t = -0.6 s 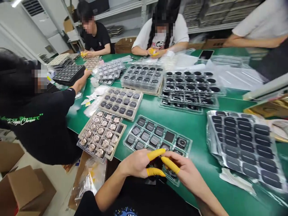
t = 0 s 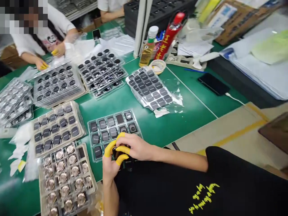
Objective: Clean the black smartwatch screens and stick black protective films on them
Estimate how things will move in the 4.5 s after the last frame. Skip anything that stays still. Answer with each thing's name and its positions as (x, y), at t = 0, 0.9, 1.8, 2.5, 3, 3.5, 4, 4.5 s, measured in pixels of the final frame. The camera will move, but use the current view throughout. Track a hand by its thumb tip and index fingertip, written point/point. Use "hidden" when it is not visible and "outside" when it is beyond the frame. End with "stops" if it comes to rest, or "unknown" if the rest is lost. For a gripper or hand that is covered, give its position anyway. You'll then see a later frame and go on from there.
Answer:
black square smartwatch: (118, 153) (128, 142) (110, 142) (120, 146) (118, 152) (114, 152) stops
small white cleaning cloth: (161, 112) (161, 112) (161, 112) (148, 132) (115, 147) (108, 148) (107, 148) (115, 140)
left hand: (126, 154)/(116, 143) (133, 142)/(125, 133) (118, 145)/(108, 137) (126, 153)/(119, 138) (124, 157)/(117, 142) (121, 158)/(116, 141) (119, 159)/(113, 141) (118, 164)/(112, 144)
right hand: (117, 147)/(117, 148) (130, 133)/(130, 135) (180, 95)/(180, 91) (147, 133)/(147, 133) (119, 140)/(117, 143) (116, 142)/(110, 146) (111, 143)/(107, 147) (116, 138)/(114, 141)

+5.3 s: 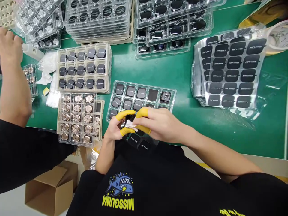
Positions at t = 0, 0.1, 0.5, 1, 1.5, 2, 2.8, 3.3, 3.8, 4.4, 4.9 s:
black square smartwatch: (130, 121) (128, 122) (125, 118) (132, 121) (129, 119) (129, 120) (129, 122) (121, 120) (127, 121) (129, 128) (132, 128)
small white cleaning cloth: (131, 125) (125, 125) (149, 109) (139, 125) (137, 109) (147, 108) (129, 117) (187, 108) (202, 116) (206, 116) (206, 116)
black protective film with logo: (138, 126) (138, 126) (138, 126) (138, 126) (138, 126) (138, 126) (138, 126) (138, 126) (138, 126) (144, 122) (146, 121)
clear backing strip with black films: (141, 142) (141, 142) (141, 142) (141, 142) (141, 142) (141, 142) (141, 142) (141, 142) (141, 142) (147, 132) (147, 130)
left hand: (133, 135)/(134, 113) (135, 136)/(135, 114) (130, 130)/(127, 110) (136, 135)/(134, 112) (132, 130)/(130, 110) (133, 133)/(130, 111) (134, 133)/(132, 110) (126, 134)/(123, 111) (132, 135)/(129, 111) (135, 141)/(129, 117) (139, 142)/(129, 120)
right hand: (139, 121)/(134, 124) (134, 121)/(130, 125) (150, 108)/(147, 109) (142, 124)/(139, 126) (142, 107)/(137, 109) (146, 109)/(145, 112) (134, 116)/(130, 117) (185, 113)/(188, 111) (203, 120)/(211, 114) (144, 124)/(143, 121) (143, 123)/(140, 119)

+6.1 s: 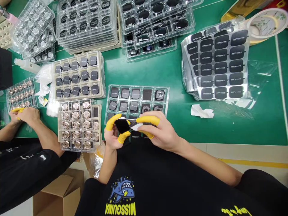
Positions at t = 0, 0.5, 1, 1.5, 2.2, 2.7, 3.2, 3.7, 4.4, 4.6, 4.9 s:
black square smartwatch: (122, 125) (128, 129) (129, 131) (129, 130) (129, 130) (129, 130) (128, 129) (129, 129) (126, 126) (129, 126) (129, 128)
black protective film with logo: (135, 123) (134, 134) (124, 130) (124, 129) (125, 130) (126, 130) (125, 129) (126, 130) (126, 126) (129, 126) (130, 128)
clear backing strip with black films: (138, 131) (142, 139) stops
left hand: (128, 134)/(120, 116) (135, 140)/(130, 118) (138, 145)/(132, 119) (138, 141)/(132, 118) (137, 142)/(132, 119) (137, 142)/(132, 119) (135, 140)/(131, 119) (135, 139)/(131, 119) (132, 137)/(129, 115) (134, 138)/(130, 116) (137, 136)/(132, 115)
right hand: (141, 127)/(137, 130) (143, 126)/(144, 128) (130, 125)/(132, 130) (129, 124)/(132, 128) (129, 123)/(132, 128) (129, 122)/(132, 128) (127, 124)/(131, 128) (128, 123)/(131, 127) (130, 124)/(128, 114) (126, 132)/(131, 122) (124, 122)/(135, 124)

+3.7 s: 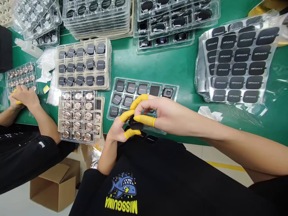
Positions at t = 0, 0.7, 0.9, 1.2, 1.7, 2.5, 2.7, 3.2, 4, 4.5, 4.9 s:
black square smartwatch: (135, 123) (134, 119) (136, 119) (136, 122) (153, 91) stops
black square smartwatch: (151, 106) (151, 106) (151, 106) (151, 106) (151, 106) (152, 105) (152, 105) (139, 112) (137, 122) (135, 122) (132, 121)
black protective film with logo: (135, 122) (134, 119) (136, 119) (136, 122) (153, 91) stops
left hand: (138, 134)/(136, 113) (136, 132)/(135, 109) (138, 133)/(136, 110) (141, 132)/(138, 110) (121, 121)/(114, 102) (125, 120)/(120, 104) (128, 121)/(126, 106) (131, 123)/(133, 114) (133, 132)/(126, 111) (138, 131)/(131, 113) (136, 129)/(128, 114)
right hand: (135, 117)/(137, 122) (137, 118)/(135, 108) (131, 126)/(136, 117) (129, 116)/(140, 119) (158, 90)/(154, 90) (148, 109)/(150, 106) (150, 109)/(149, 105) (128, 121)/(134, 111) (130, 122)/(133, 118) (133, 117)/(132, 117) (148, 118)/(150, 120)

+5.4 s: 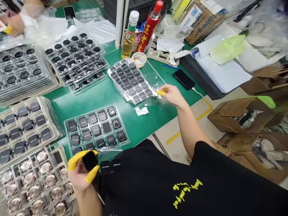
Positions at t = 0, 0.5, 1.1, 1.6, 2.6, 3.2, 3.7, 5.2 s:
black square smartwatch: (90, 160) (92, 161) (102, 155) (99, 158) (94, 160) (91, 162) (94, 165) (91, 162)
small white cleaning cloth: (142, 111) (142, 111) (108, 154) (98, 168) (95, 142) (91, 173) (85, 163) (83, 166)
left hand: (97, 166)/(82, 156) (101, 164)/(87, 156) (110, 164)/(100, 149) (108, 167)/(98, 151) (104, 170)/(92, 152) (102, 176)/(89, 154) (105, 175)/(89, 154) (103, 168)/(92, 153)
right hand: (156, 95)/(158, 93) (153, 101)/(153, 97) (114, 148)/(110, 151) (101, 160)/(99, 165) (98, 141)/(98, 144) (95, 163)/(97, 164) (91, 156)/(89, 159) (90, 155)/(88, 159)

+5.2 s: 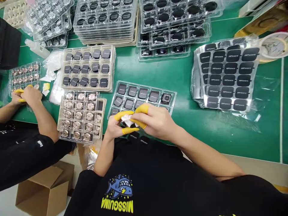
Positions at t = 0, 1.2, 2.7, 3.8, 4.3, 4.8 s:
black square smartwatch: (129, 122) (130, 138) (144, 140) (137, 127) (137, 125) (134, 124)
small white cleaning cloth: (128, 120) (195, 111) (199, 112) stops
black protective film with logo: (133, 137) hidden (139, 119) (173, 106) (142, 121) (171, 109)
clear backing strip with black films: (141, 139) (148, 141) (155, 130) (146, 115) stops
left hand: (137, 134)/(132, 116) (134, 151)/(129, 132) (147, 154)/(147, 132) (139, 140)/(136, 120) (136, 127)/(135, 117) (134, 137)/(131, 116)
right hand: (135, 116)/(130, 118) (189, 117)/(191, 109) (142, 114)/(144, 118) (176, 100)/(178, 105) (140, 118)/(147, 122) (177, 104)/(177, 107)

